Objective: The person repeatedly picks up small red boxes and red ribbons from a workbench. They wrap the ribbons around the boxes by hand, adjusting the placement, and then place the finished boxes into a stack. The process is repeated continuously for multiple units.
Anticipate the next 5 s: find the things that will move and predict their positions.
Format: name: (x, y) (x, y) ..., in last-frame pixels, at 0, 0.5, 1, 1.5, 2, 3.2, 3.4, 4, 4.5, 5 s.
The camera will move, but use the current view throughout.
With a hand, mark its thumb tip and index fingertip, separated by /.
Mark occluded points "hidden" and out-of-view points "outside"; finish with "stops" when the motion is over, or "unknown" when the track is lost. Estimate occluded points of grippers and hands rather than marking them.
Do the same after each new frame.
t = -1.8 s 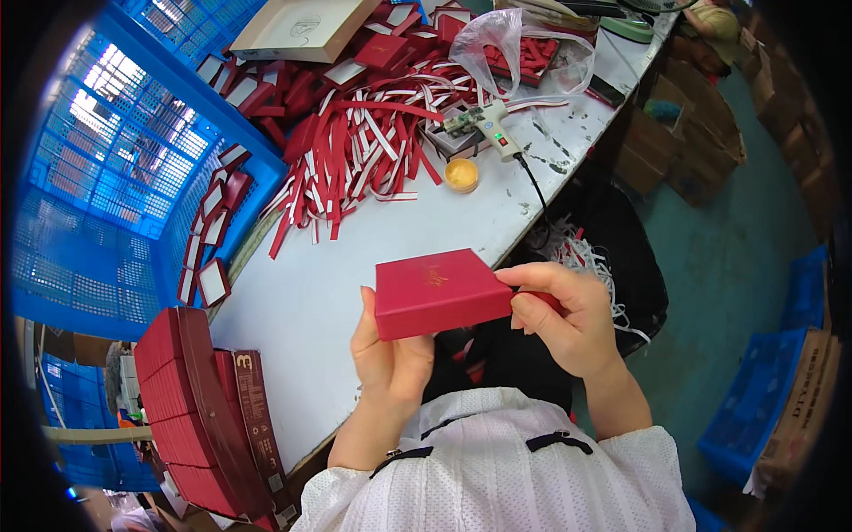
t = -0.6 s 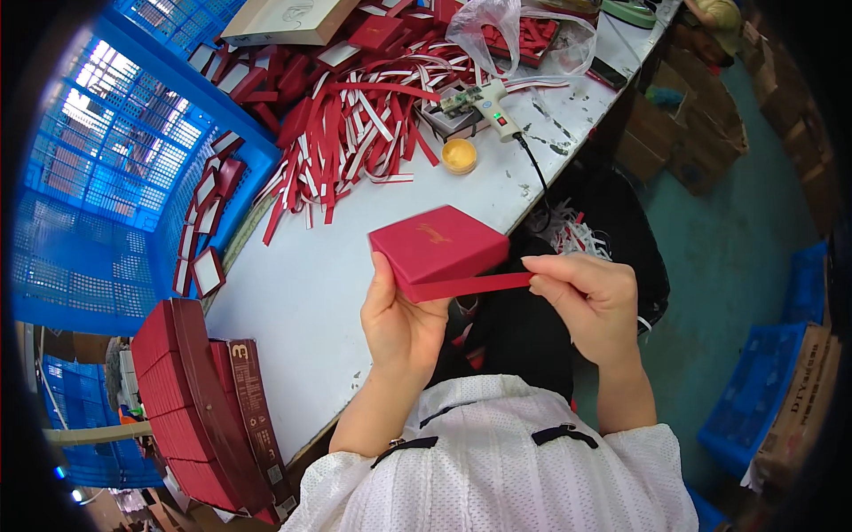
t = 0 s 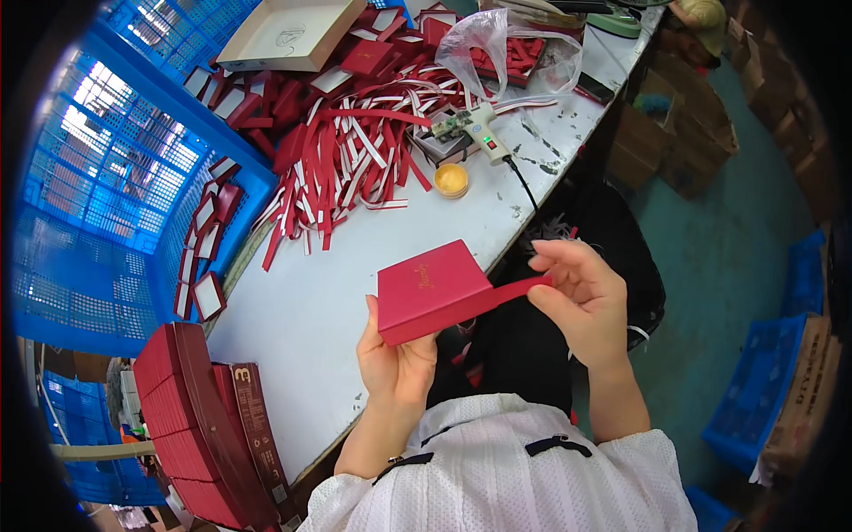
red box lid with gold lettering: (433, 289) (449, 309) (434, 326) (392, 379) (157, 521) hidden hidden hidden hidden hidden
red ribbon strip: (466, 309) (487, 309) (443, 320) (397, 381) (160, 515) hidden hidden hidden hidden hidden
red ribbon strip: hidden hidden hidden hidden hidden hidden (318, 212) (386, 325) (478, 374) (481, 374)
white backing strip: hidden hidden hidden hidden hidden hidden hidden (385, 324) (437, 373) (467, 350)
left hand: (364, 297)/(393, 281) (415, 288)/(456, 272) (371, 319)/(396, 290) (389, 387)/(378, 381) outside (181, 496)/(178, 487) (175, 509)/(165, 503) (379, 315)/(414, 315) (450, 357)/(485, 353) (461, 365)/(470, 365)
right hand: (533, 288)/(541, 251) (493, 319)/(504, 285) (446, 314)/(441, 302) (375, 208)/(360, 191) (373, 209)/(360, 197) (332, 229)/(330, 217) (321, 235)/(321, 229) (496, 337)/(492, 331) (526, 290)/(505, 295) (486, 356)/(487, 358)

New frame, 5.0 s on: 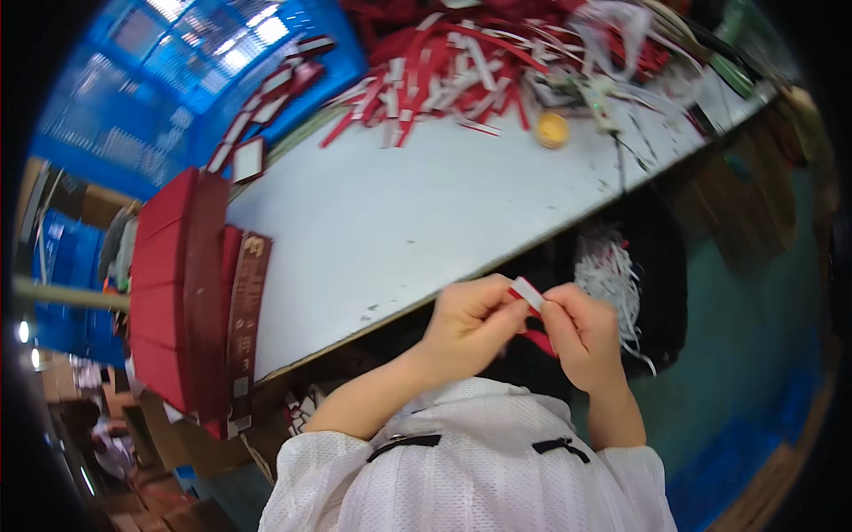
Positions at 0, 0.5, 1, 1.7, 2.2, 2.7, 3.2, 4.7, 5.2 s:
red ribbon strip: (532, 326) (493, 295) (430, 287) (515, 314) (725, 315) (723, 293) (534, 259) (475, 258) (465, 238)
white backing strip: (528, 294) (495, 301) (611, 284) hidden hidden hidden hidden hidden hidden
red box lid with gold lettering: (255, 99) (255, 99) (255, 99) (255, 99) (259, 99) (298, 107) (414, 277) (431, 216) (424, 200)
red box lid with white interior: (236, 129) (236, 129) (236, 129) (236, 129) (236, 129) (274, 125) (297, 139) stops
red box lid with white interior: (276, 81) (276, 81) (276, 81) (276, 81) (285, 83) (324, 93) (331, 101) stops
red box lid with white interior: (269, 109) (269, 109) (269, 109) (269, 109) (269, 109) (333, 137) (349, 149) stops
left hand: (515, 307)/(524, 312) (494, 311)/(489, 318) (304, 301)/(309, 289) (503, 288)/(520, 263) (265, 88)/(255, 94) (312, 110)/(310, 120) (420, 203)/(407, 162) (425, 265)/(449, 225) (425, 223)/(430, 196)
right hand: (548, 308)/(546, 310) (514, 303)/(503, 295) (665, 292)/(660, 282) (542, 275)/(544, 260) (751, 301)/(749, 294) (745, 274)/(732, 275) (527, 248)/(508, 256) (492, 271)/(521, 289) (492, 249)/(503, 259)

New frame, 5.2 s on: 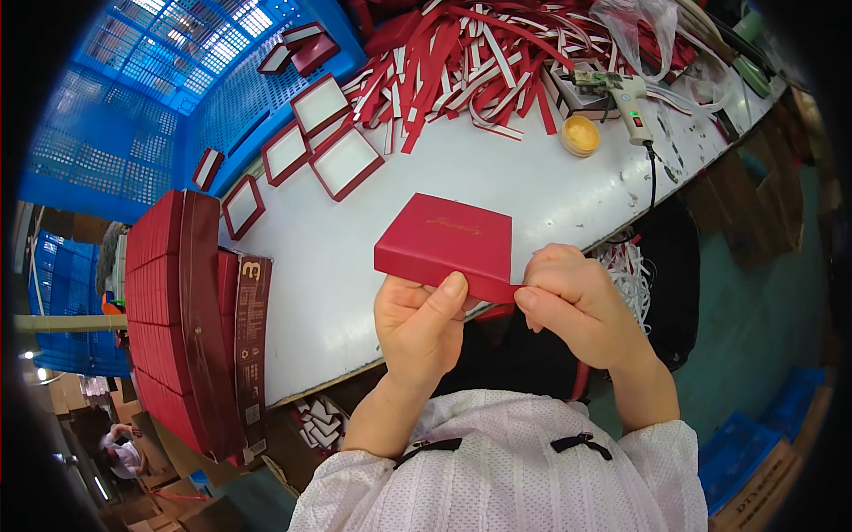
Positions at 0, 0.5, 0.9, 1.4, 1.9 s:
red ribbon strip: (495, 290) (492, 271) (486, 263) (477, 268) (459, 270)
red box lid with gold lettering: (445, 245) (448, 255) (452, 228) (447, 245) (459, 234)
left hand: (448, 277)/(452, 239) (378, 277)/(399, 250) (423, 269)/(433, 227) (369, 253)/(390, 234) (410, 258)/(441, 225)
right hand: (525, 301)/(535, 309) (550, 249)/(538, 225) (522, 278)/(516, 254) (557, 258)/(551, 240) (527, 281)/(518, 261)

